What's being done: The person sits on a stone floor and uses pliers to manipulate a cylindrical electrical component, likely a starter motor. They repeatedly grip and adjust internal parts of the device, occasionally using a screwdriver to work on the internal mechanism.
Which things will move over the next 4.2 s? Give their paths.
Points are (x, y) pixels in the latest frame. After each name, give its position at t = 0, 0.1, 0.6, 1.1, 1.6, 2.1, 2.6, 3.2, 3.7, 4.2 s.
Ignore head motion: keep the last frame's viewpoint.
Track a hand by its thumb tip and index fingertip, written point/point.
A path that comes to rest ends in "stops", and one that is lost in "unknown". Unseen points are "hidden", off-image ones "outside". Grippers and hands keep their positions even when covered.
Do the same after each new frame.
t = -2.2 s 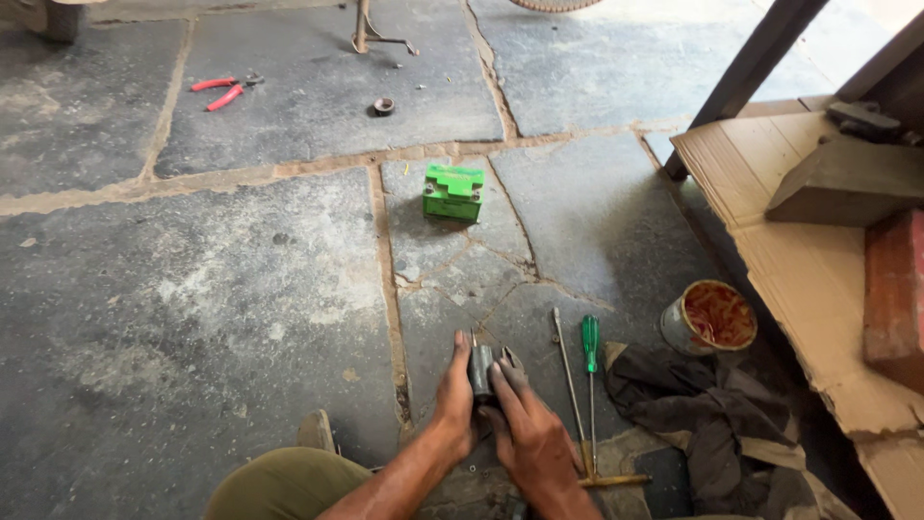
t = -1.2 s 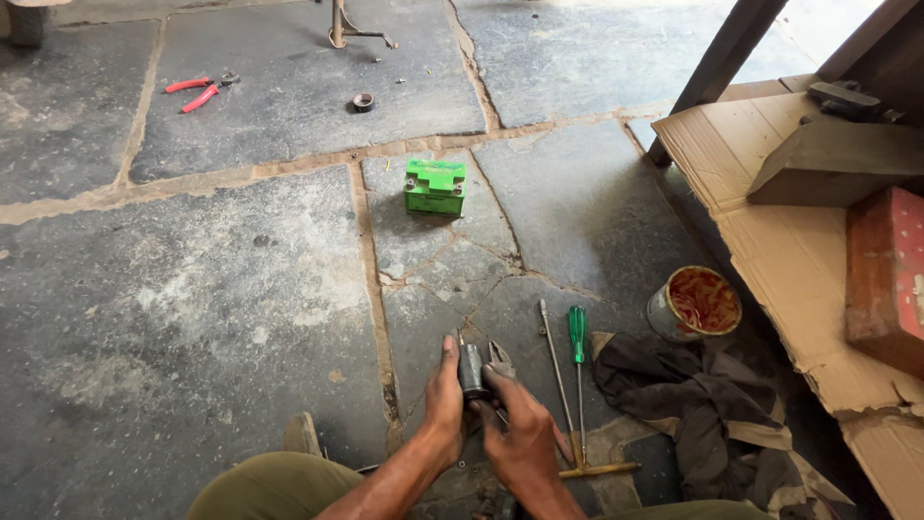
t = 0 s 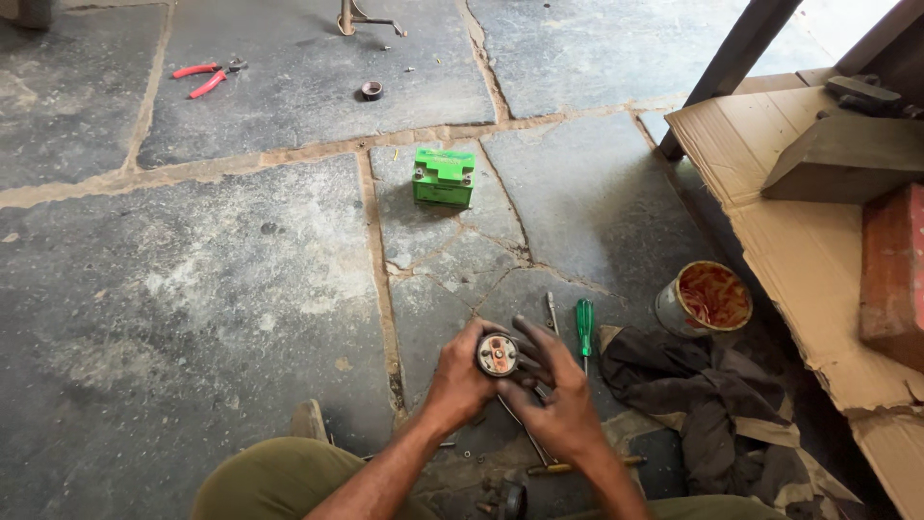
black cylindrical starter motor body: (497, 357) (495, 358) (504, 375) (505, 377) (505, 377) (500, 356) (500, 358) (499, 348) (501, 353) (506, 354)
left hand: (513, 369)/(501, 335) (516, 370)/(500, 333) (522, 393)/(517, 350) (523, 392)/(515, 354) (521, 392)/(514, 356) (510, 365)/(501, 331) (518, 364)/(503, 331) (517, 360)/(502, 323) (506, 359)/(507, 325) (524, 373)/(516, 325)
right hand: (503, 384)/(520, 321) (513, 383)/(517, 327) (516, 394)/(503, 360) (517, 394)/(506, 359) (515, 394)/(509, 360) (498, 381)/(520, 332) (496, 378)/(507, 338) (493, 375)/(510, 328) stops

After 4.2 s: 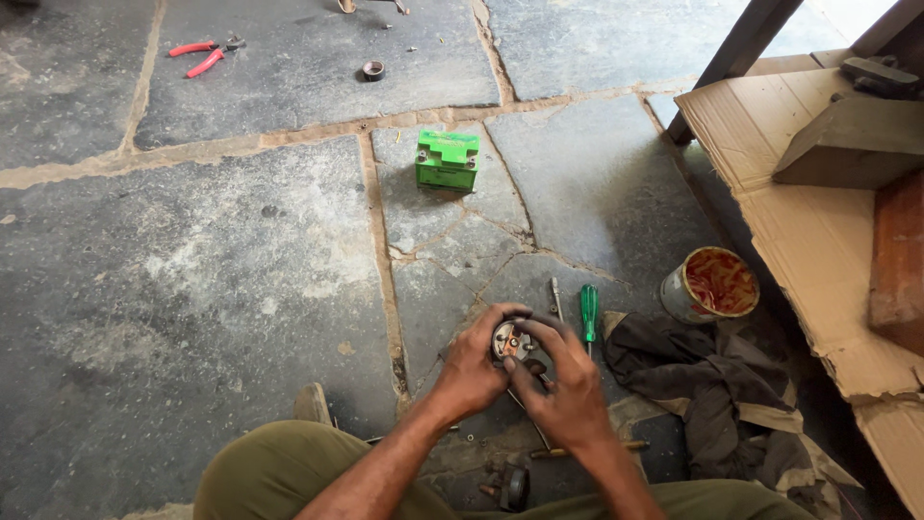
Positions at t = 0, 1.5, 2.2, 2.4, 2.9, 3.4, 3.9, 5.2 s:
black cylindrical starter motor body: (513, 342) (531, 338) (531, 343) (531, 342) (527, 329) (529, 341) (522, 345) (504, 350)
left hand: (531, 361)/(523, 313) (526, 364)/(526, 315) (525, 365)/(531, 325) (524, 364)/(530, 323) (522, 351)/(514, 298) (510, 363)/(525, 310) (522, 355)/(508, 301) (513, 351)/(514, 320)
right hand: (509, 366)/(521, 323) (534, 364)/(546, 324) (533, 366)/(543, 329) (533, 365)/(542, 328) (524, 362)/(550, 315) (512, 368)/(552, 318) (512, 371)/(551, 318) (508, 371)/(519, 333)

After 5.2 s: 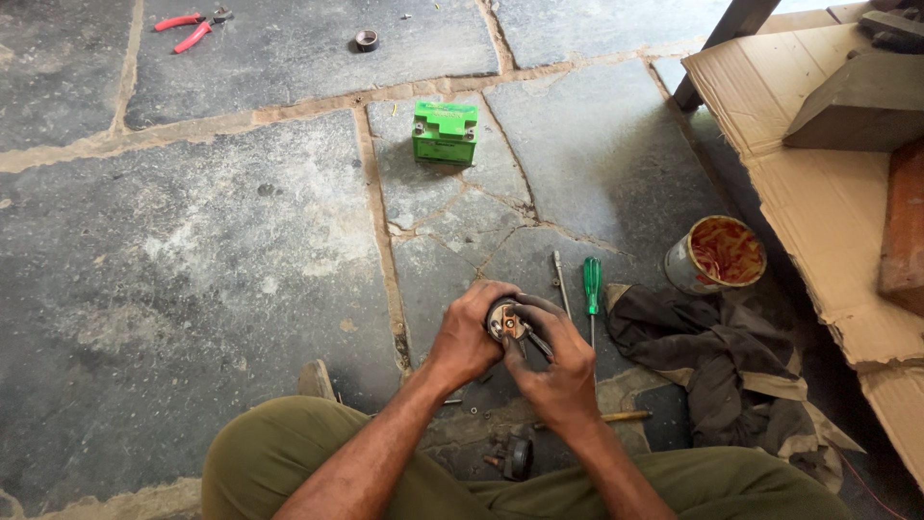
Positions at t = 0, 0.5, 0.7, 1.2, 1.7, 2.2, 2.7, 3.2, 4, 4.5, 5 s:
black cylindrical starter motor body: (505, 321) (505, 321) (503, 320) (505, 323) (506, 324) (506, 324) (504, 322) (506, 324) (505, 319) (490, 323) (488, 315)
left hand: (515, 322)/(515, 291) (519, 324)/(515, 292) (525, 330)/(514, 292) (516, 326)/(515, 291) (514, 325)/(516, 293) (513, 326)/(515, 295) (521, 330)/(515, 293) (525, 334)/(517, 294) (533, 336)/(520, 300) (491, 280)/(494, 294) (467, 278)/(500, 308)
right hand: (509, 342)/(519, 303) (516, 338)/(523, 302) (543, 325)/(544, 292) (512, 336)/(523, 305) (505, 340)/(521, 307) (506, 341)/(519, 305) (519, 332)/(525, 303) (528, 339)/(528, 305) (534, 335)/(532, 303) (491, 359)/(506, 292) (490, 353)/(501, 299)

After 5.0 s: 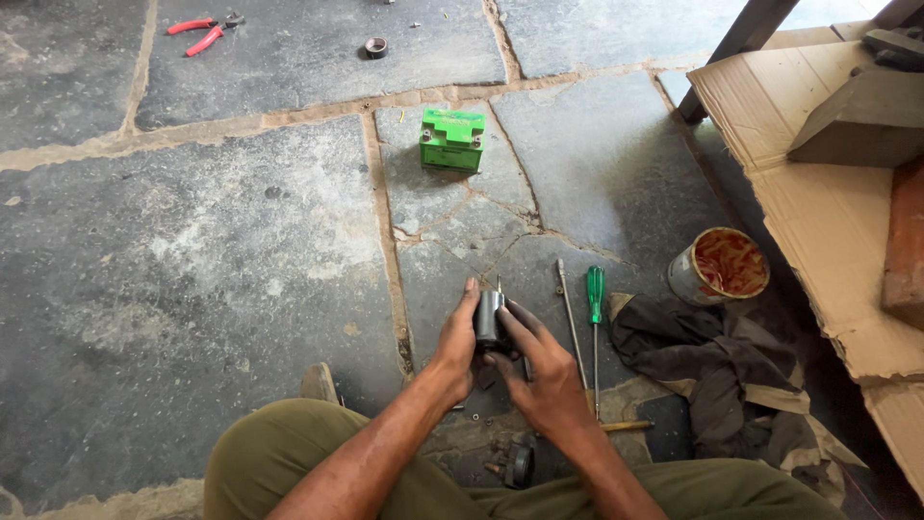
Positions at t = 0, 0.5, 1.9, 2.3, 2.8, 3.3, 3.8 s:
black cylindrical starter motor body: (491, 319) (490, 324) (446, 298) (444, 295) (448, 297) (470, 309) (471, 306)
grey motor end cap with copper terminal: (518, 465) (518, 465) (504, 448) (513, 370) (534, 331) (545, 319) (541, 302)
left hand: (471, 282)/(503, 312) (472, 289)/(502, 313) (479, 283)/(456, 277) (483, 285)/(456, 278) (488, 295)/(463, 287) (506, 327)/(478, 305) (506, 305)/(481, 305)
right hand: (493, 357)/(504, 303) (494, 360)/(508, 309) (502, 447)/(515, 424) (511, 379)/(517, 360) (563, 322)/(538, 319) (573, 310)/(551, 306) (560, 309)/(559, 302)

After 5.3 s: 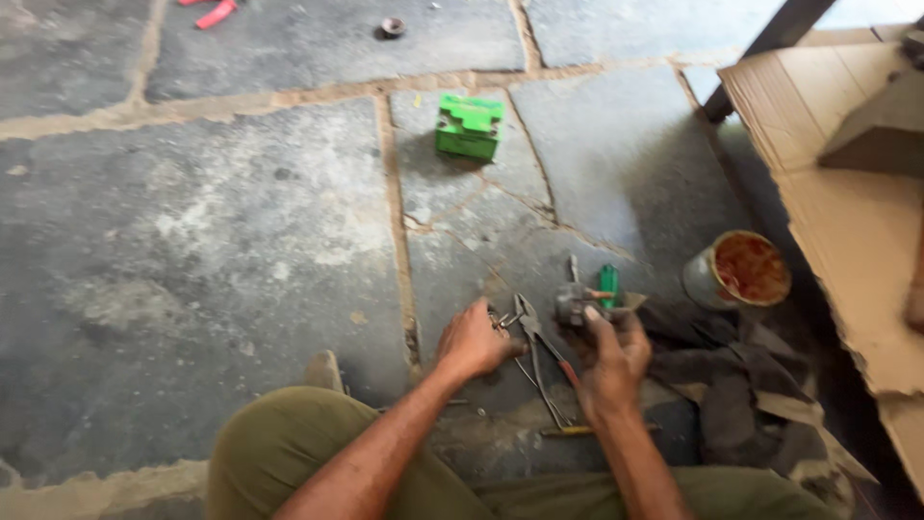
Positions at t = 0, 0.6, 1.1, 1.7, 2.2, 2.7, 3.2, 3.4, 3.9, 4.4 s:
black cylindrical starter motor body: (495, 324) (511, 359) (502, 379) stops
grey motor end cap with copper terminal: (573, 305) (565, 303) (570, 326) (565, 317) (564, 322) (559, 308) (557, 301) (557, 301) (549, 303) (551, 307)
left hand: (517, 345)/(489, 316) (523, 402)/(505, 348) (540, 351)/(519, 325) (551, 323)/(539, 300) (549, 324)/(526, 317) (543, 312)/(540, 292) (541, 307)/(540, 286) (538, 307)/(540, 282) (522, 298)/(529, 282) (537, 299)/(536, 289)
right hand: (597, 312)/(600, 303) (595, 309)/(582, 304) (605, 319)/(576, 307) (597, 317)/(573, 305) (594, 316)/(572, 306) (591, 314)/(575, 306) (579, 310)/(578, 308) (574, 310)/(581, 292) (565, 312)/(570, 285) (572, 312)/(573, 285)

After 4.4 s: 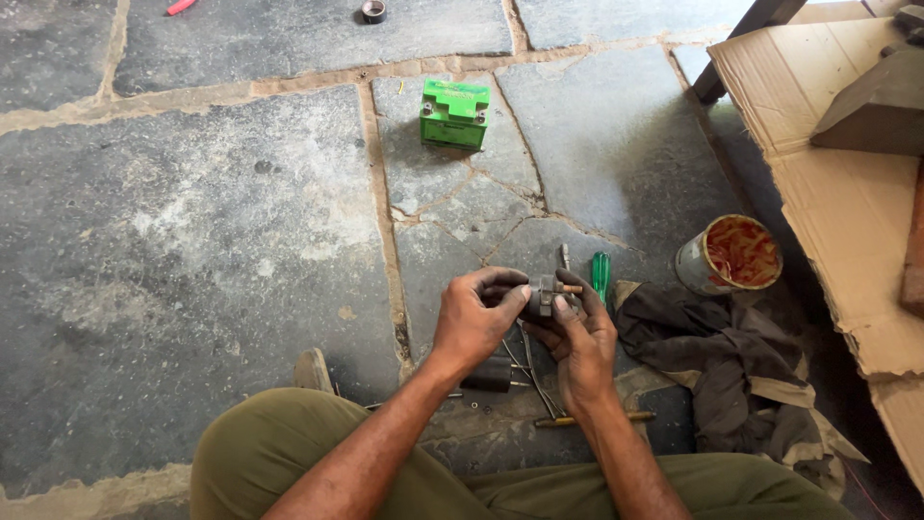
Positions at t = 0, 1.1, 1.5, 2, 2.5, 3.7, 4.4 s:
black cylindrical starter motor body: (487, 376) (487, 376) (487, 376) (487, 376) (487, 376) (520, 312) (520, 313)
grey motor end cap with copper terminal: (539, 298) (541, 305) (571, 315) (555, 328) (553, 329) (553, 329) hidden
thin black rubber O-ring: hidden (523, 305) (527, 315) (530, 295) (529, 308) (572, 280) (516, 309)
left hand: (524, 290)/(523, 280) (519, 296)/(525, 280) (526, 309)/(531, 295) (512, 290)/(515, 273) (513, 301)/(518, 286) (538, 341)/(514, 291) (535, 330)/(511, 283)
right hand: (561, 301)/(560, 273) (569, 310)/(560, 276) (602, 306)/(585, 293) (572, 311)/(574, 303) (552, 295)/(554, 293) (588, 285)/(588, 272) (541, 301)/(537, 291)

